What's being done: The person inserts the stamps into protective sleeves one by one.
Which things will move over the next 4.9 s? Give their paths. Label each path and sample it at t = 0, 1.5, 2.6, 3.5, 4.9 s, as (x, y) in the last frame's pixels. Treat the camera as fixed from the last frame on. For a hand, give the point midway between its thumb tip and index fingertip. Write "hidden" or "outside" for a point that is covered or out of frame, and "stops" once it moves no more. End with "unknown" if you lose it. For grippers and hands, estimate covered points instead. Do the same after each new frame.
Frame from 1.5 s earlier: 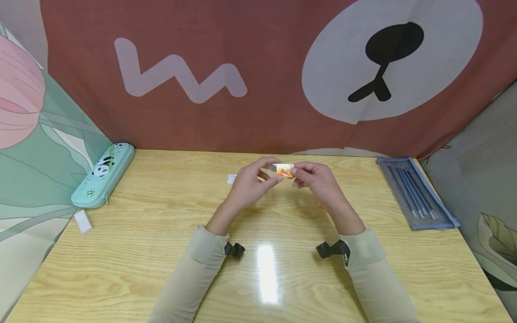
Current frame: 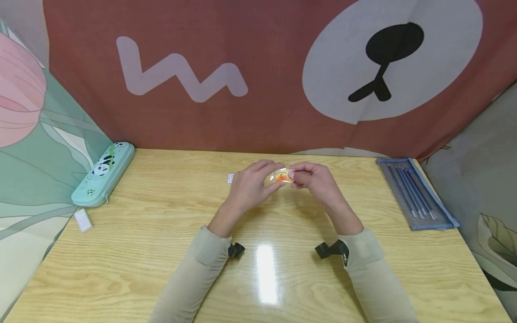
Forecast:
left hand: (286, 175) (285, 177) (282, 175) (284, 182) (326, 173)
right hand: (292, 172) (290, 173) (318, 172) (333, 178) (332, 200)

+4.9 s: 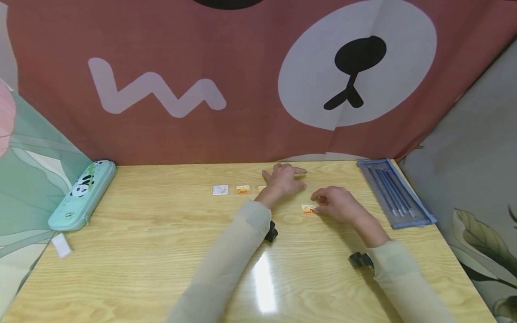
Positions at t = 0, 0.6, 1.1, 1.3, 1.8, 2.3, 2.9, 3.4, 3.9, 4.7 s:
orange and yellow stamp: (309, 209) (309, 207) (307, 206) (306, 206) (314, 192) (300, 164) (278, 165) (275, 170) stops
clear plastic sleeve: hidden (304, 185) hidden hidden hidden (279, 167) (252, 169) (246, 175) (249, 178) (252, 173)
left hand: (309, 178) (308, 184) (302, 184) (304, 183) (303, 186) (283, 165) (261, 174) (254, 173) (258, 176) (258, 171)
right hand: (316, 205) (315, 205) (313, 206) (313, 206) (320, 193) (305, 163) (282, 165) stops

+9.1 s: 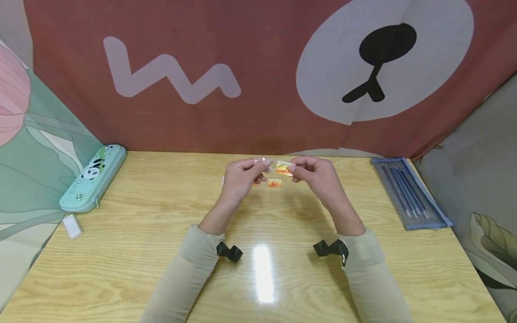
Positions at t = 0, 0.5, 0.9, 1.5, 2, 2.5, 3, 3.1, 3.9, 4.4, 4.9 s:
left hand: (273, 162) (276, 164) (278, 163) (280, 162) (280, 168) stops

